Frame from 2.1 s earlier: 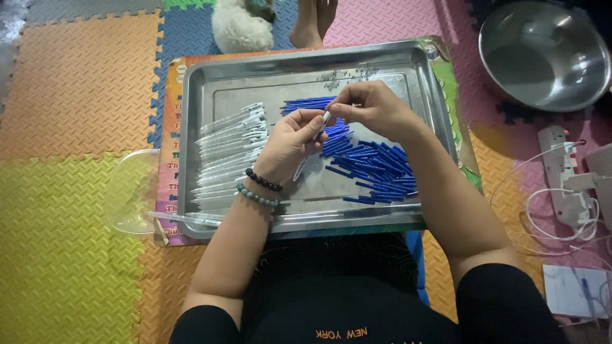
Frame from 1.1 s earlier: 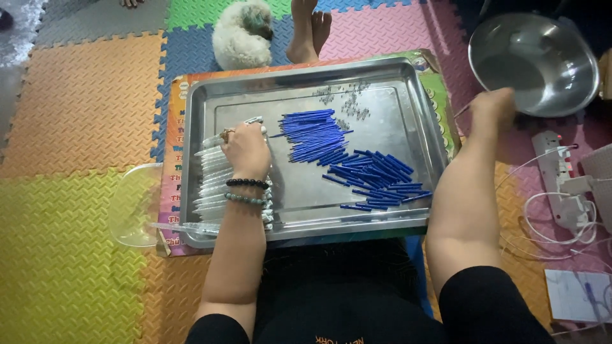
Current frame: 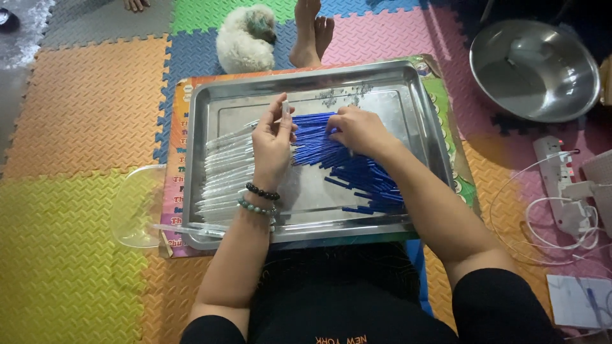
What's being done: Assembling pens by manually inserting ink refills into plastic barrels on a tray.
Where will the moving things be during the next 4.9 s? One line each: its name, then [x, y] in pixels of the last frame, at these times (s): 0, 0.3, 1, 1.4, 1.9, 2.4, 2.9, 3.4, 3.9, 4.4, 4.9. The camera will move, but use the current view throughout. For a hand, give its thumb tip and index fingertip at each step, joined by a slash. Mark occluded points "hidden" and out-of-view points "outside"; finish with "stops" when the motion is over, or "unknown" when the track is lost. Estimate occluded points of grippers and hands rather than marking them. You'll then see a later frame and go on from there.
clear pen barrel with white clip: [285, 129] [290, 129] [303, 141] [307, 138] [316, 140] [317, 141] [305, 141] [303, 147] [302, 148] [305, 154] [310, 154]
left hand: [287, 112]/[284, 94] [290, 115]/[289, 100] [304, 121]/[303, 112] [307, 121]/[302, 107] [315, 127]/[314, 113] [317, 129]/[321, 117] [322, 132]/[322, 127] [321, 132]/[315, 121] [319, 132]/[307, 116] [305, 125]/[315, 119] [312, 130]/[324, 127]
right hand: [334, 137]/[332, 129] [339, 122]/[338, 119] [344, 115]/[350, 112] [347, 117]/[346, 110] [340, 104]/[344, 94] [334, 101]/[339, 96] [328, 123]/[325, 115] [358, 123]/[353, 112] [325, 126]/[323, 121] [330, 109]/[331, 104] [323, 121]/[329, 112]

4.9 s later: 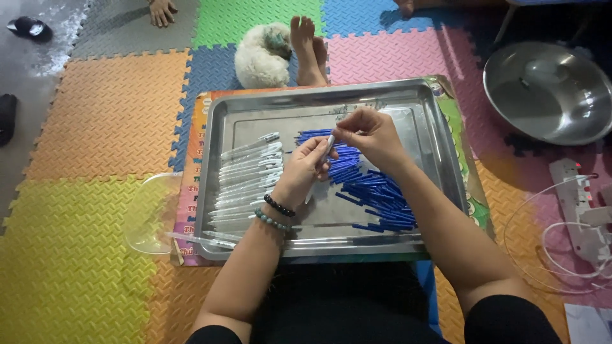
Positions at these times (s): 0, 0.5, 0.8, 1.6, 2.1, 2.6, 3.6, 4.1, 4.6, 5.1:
clear pen barrel with white clip: [320, 164] [314, 157] [315, 162] [320, 169] [321, 170] [325, 170] [304, 156] [310, 159] [303, 152] [307, 154]
thin blue ink refill: hidden hidden [345, 150] [361, 118] [359, 121] [359, 122] hidden hidden hidden hidden
short blue plastic tube: hidden hidden hidden hidden hidden hidden hidden hidden [337, 138] [343, 125]
left hand: [323, 141]/[334, 139] [313, 135]/[326, 130] [316, 139]/[329, 136] [327, 146]/[337, 143] [327, 147]/[337, 141] [331, 147]/[341, 142] [295, 129]/[303, 115] [309, 136]/[316, 125] [312, 133]/[305, 121] [318, 135]/[312, 121]
right hand: [334, 133]/[341, 125] [343, 147]/[347, 142] [348, 155]/[351, 151] [388, 88]/[383, 95] [390, 87]/[387, 95] [389, 87]/[385, 93] [337, 137]/[336, 133] [336, 143]/[337, 140] [333, 144]/[333, 135] [336, 131]/[339, 122]

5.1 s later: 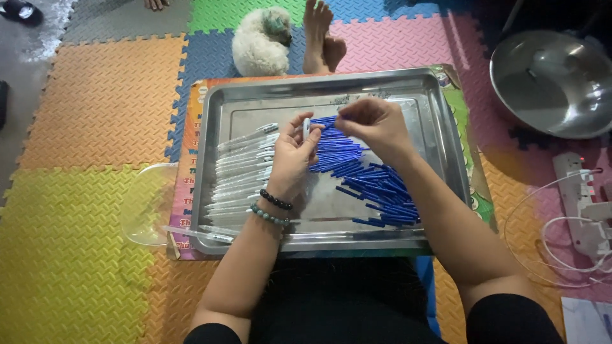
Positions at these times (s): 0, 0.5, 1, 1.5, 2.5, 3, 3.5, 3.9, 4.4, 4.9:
clear pen barrel with white clip: [306, 148] [321, 159] [323, 161] [324, 159] [331, 149] [335, 144] stops
short blue plastic tube: [344, 118] [343, 117] [344, 121] [346, 126] [352, 115] [356, 110] [358, 110] [355, 112] stops
left hand: [317, 128]/[312, 114] [325, 133]/[333, 125] [329, 137]/[336, 132] [331, 138]/[339, 134] [336, 141]/[341, 129] [337, 148]/[341, 132] stops
right hand: [337, 124]/[339, 115] [354, 102]/[354, 97] [350, 110]/[349, 102] [346, 113]/[355, 112] [354, 102]/[362, 102] [364, 95]/[362, 91] [365, 92]/[366, 92] [360, 97]/[361, 94] [358, 102]/[359, 102] [355, 107]/[355, 112]

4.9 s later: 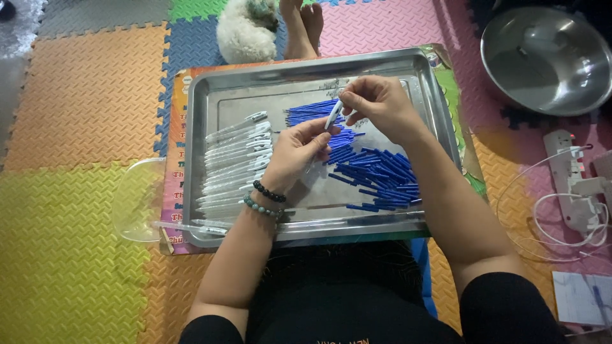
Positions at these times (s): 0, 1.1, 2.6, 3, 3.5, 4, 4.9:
clear pen barrel with white clip: [324, 131] [327, 132] [493, 41] [529, 58] stops
clear pen barrel with white clip: hidden hidden hidden [235, 130] [243, 128] [300, 122] [307, 135]
left hand: [328, 135]/[333, 119] [329, 138]/[335, 122] [263, 143]/[266, 121] [261, 135]/[266, 133] [268, 130]/[271, 127] [299, 111]/[306, 98] [311, 121]/[316, 113]
right hand: [344, 93]/[344, 98] [348, 95]/[343, 96] [549, 12]/[554, 17] outside [329, 163]/[324, 155] [338, 133]/[339, 131] [359, 115]/[361, 111]

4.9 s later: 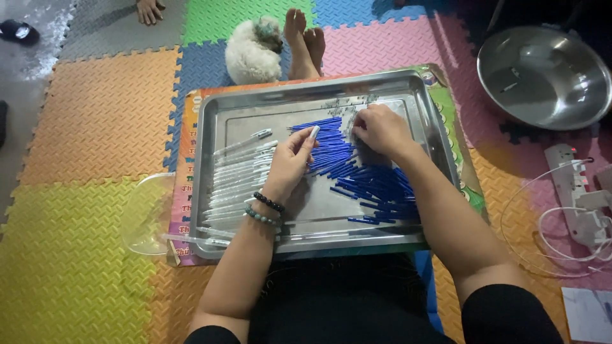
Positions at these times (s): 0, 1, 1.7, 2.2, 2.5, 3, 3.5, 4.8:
clear pen barrel with white clip: [306, 150] [322, 158] [311, 149] [314, 158] [322, 166] [322, 164] [327, 168] [320, 153]
thin blue ink refill: hidden hidden hidden [351, 145] [348, 113] [350, 112] [355, 117] hidden
left hand: [311, 137]/[315, 130] [323, 145]/[328, 128] [310, 135]/[313, 116] [320, 143]/[320, 129] [331, 150]/[333, 133] [330, 155]/[333, 131] [339, 155]/[342, 135] [323, 139]/[321, 118]
right hand: [357, 130]/[359, 127] [335, 117]/[342, 113] [346, 135]/[349, 128] [353, 149]/[355, 143] [368, 82]/[369, 85] [367, 78]/[370, 78] [374, 76]/[375, 81] [348, 160]/[345, 150]

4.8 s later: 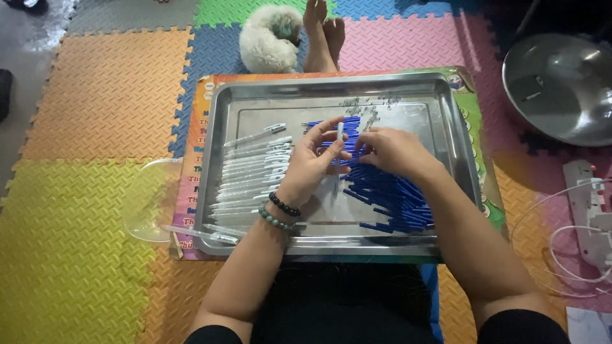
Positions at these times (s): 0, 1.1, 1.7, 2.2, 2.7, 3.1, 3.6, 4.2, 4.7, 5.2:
clear pen barrel with white clip: [338, 153] [338, 160] [339, 167] [340, 162] [341, 164] [338, 160] stops
short blue plastic tube: [361, 151] [368, 135] [370, 109] [382, 103] [366, 113] [365, 117] [361, 121] stops
left hand: [343, 139]/[341, 116] [344, 145]/[343, 124] [348, 148]/[347, 128] [347, 145]/[345, 127] [346, 146]/[351, 129] stops
right hand: [365, 162]/[362, 151] [362, 142]/[360, 136] [365, 110]/[364, 108] [379, 101]/[384, 83] [375, 103]/[373, 94] [369, 108]/[361, 98] [372, 108]/[374, 103] [362, 116]/[359, 116] [361, 119]/[359, 120] [358, 120]/[357, 121]

